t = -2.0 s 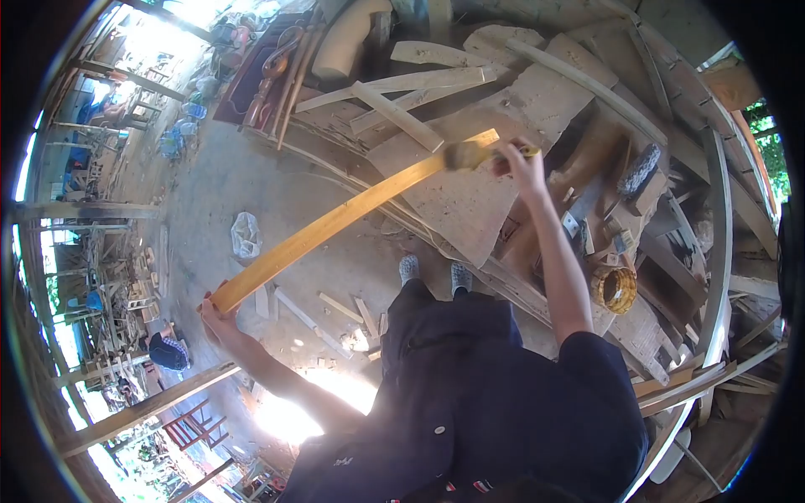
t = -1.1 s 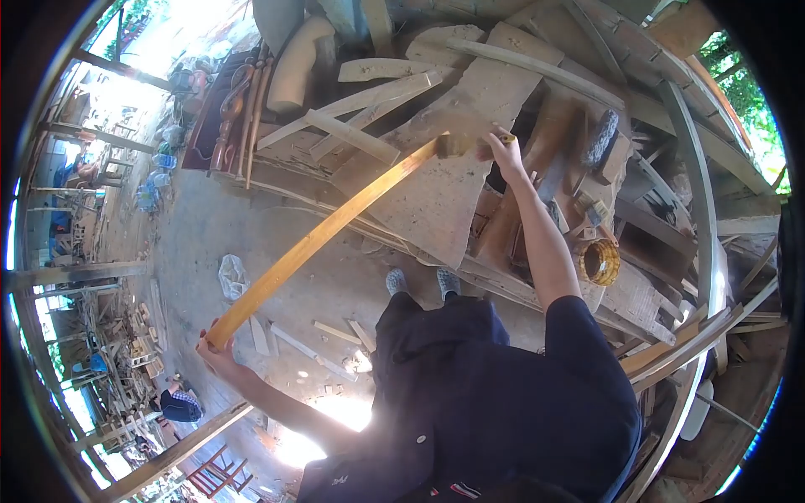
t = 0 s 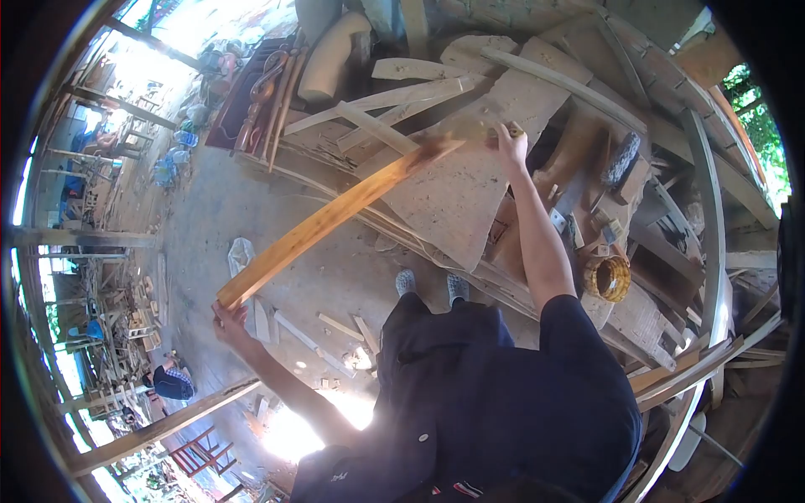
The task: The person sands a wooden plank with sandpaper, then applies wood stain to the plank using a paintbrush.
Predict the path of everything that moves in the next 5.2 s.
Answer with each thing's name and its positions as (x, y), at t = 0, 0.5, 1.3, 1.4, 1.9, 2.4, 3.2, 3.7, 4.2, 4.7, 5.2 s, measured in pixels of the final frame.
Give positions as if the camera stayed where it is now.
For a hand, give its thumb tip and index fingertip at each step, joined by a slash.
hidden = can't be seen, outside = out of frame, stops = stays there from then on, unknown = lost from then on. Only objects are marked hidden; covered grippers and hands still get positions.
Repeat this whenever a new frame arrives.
long curved wooden plank: (337, 213) (339, 210) (306, 201) (303, 198) (283, 183) (269, 182) (225, 196) (229, 200) (236, 200) (243, 201) (262, 195)
paintbrush with yellow handle: (484, 132) (456, 152) (451, 142) (443, 146) (454, 135) (449, 134) (187, 218) (283, 176) (230, 212) (214, 221) (423, 166)
left hand: (214, 301)/(223, 303) (217, 296)/(227, 298) (208, 261)/(219, 262) (206, 254)/(217, 256) (195, 225)/(205, 228) (189, 220)/(200, 220) (178, 227)/(193, 220) (179, 231)/(193, 224) (181, 233)/(194, 227) stops
right hand: (497, 124)/(495, 130) (449, 157)/(449, 149) (457, 150)/(461, 144) (451, 154)/(455, 148) (459, 143)/(460, 136) (455, 140)/(458, 133) (188, 211)/(195, 212) (292, 159)/(295, 163) (239, 224)/(236, 219) (224, 213)/(226, 212) (428, 160)/(432, 160)

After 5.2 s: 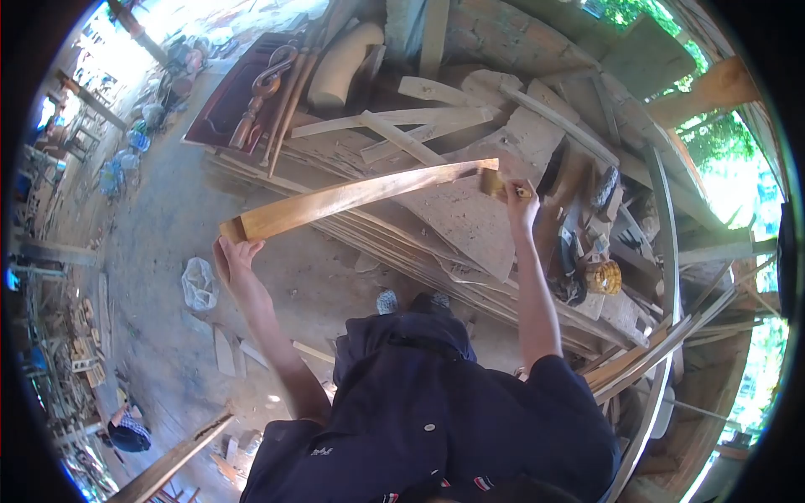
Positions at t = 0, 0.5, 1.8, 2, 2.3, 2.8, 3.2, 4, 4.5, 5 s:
long curved wooden plank: (361, 192) (381, 187) (414, 198) (424, 197) (430, 195) (419, 198) (432, 184) (391, 197) (435, 183) (430, 187)
paintbrush with yellow handle: (501, 186) (340, 227) (518, 164) (487, 181) (429, 183) (483, 175) (527, 166) (472, 168) (383, 176) (506, 176)
left hand: (221, 239)/(235, 232) (228, 236)/(230, 230) (240, 265)/(249, 236) (264, 255)/(254, 241) (286, 242)/(265, 226) (252, 259)/(269, 217) (264, 232)/(276, 200) (235, 274)/(241, 210) (225, 282)/(241, 212) (263, 238)/(251, 201)
right hand: (508, 182)/(508, 182) (378, 219)/(370, 216) (522, 162)/(519, 160) (493, 177)/(489, 177) (442, 167)/(437, 178) (505, 164)/(500, 168) (543, 160)/(540, 162) (478, 154)/(478, 161) (400, 146)/(399, 151) (525, 165)/(523, 168)

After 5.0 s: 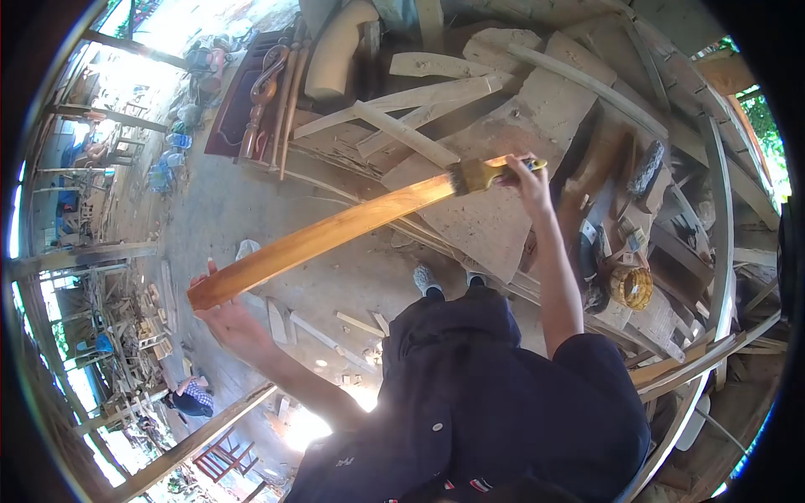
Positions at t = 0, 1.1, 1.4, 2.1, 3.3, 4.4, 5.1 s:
long curved wooden plank: (358, 220) (374, 236) (372, 229) (365, 228) (378, 229) (357, 284) (256, 184)
paintbrush with yellow handle: (488, 174) (446, 219) (274, 285) (474, 199) (642, 307) hidden hidden
left hand: (193, 316)/(191, 280) (199, 329)/(200, 307) (203, 313)/(203, 294) (203, 304)/(209, 287) (197, 297)/(191, 266) (206, 359)/(216, 337) (164, 252)/(175, 237)
right hand: (513, 157)/(512, 161) (428, 215)/(434, 211) (265, 268)/(278, 266) (507, 180)/(501, 187) (667, 322)/(658, 327) (449, 204)/(429, 213) (264, 157)/(273, 145)

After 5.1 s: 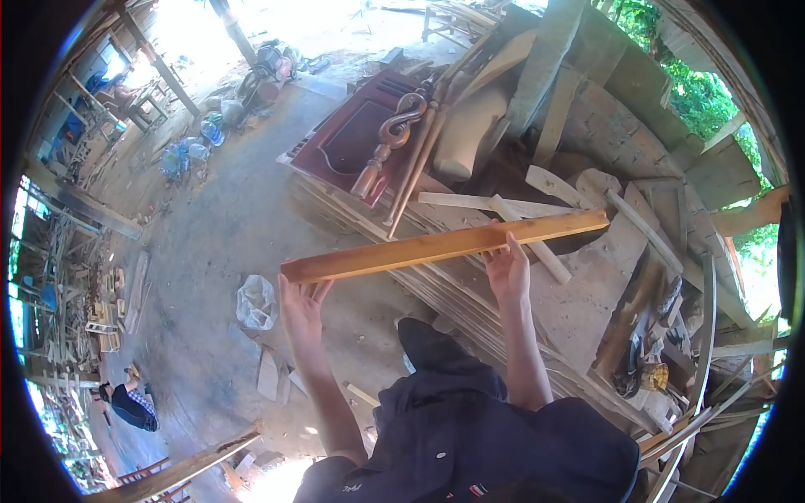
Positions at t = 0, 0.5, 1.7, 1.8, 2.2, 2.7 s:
long curved wooden plank: (440, 245) (393, 152) (412, 126) stops
left hand: (279, 275)/(292, 259) (278, 144)/(284, 144) (314, 104)/(302, 108) (340, 112)/(325, 108) (453, 210)/(457, 184) (485, 277)/(490, 257)
right hand: (513, 233)/(508, 221) (439, 149)/(437, 150) (419, 189)/(414, 192) (422, 219)/(418, 221) (445, 325)/(458, 340) (487, 443)/(488, 444)

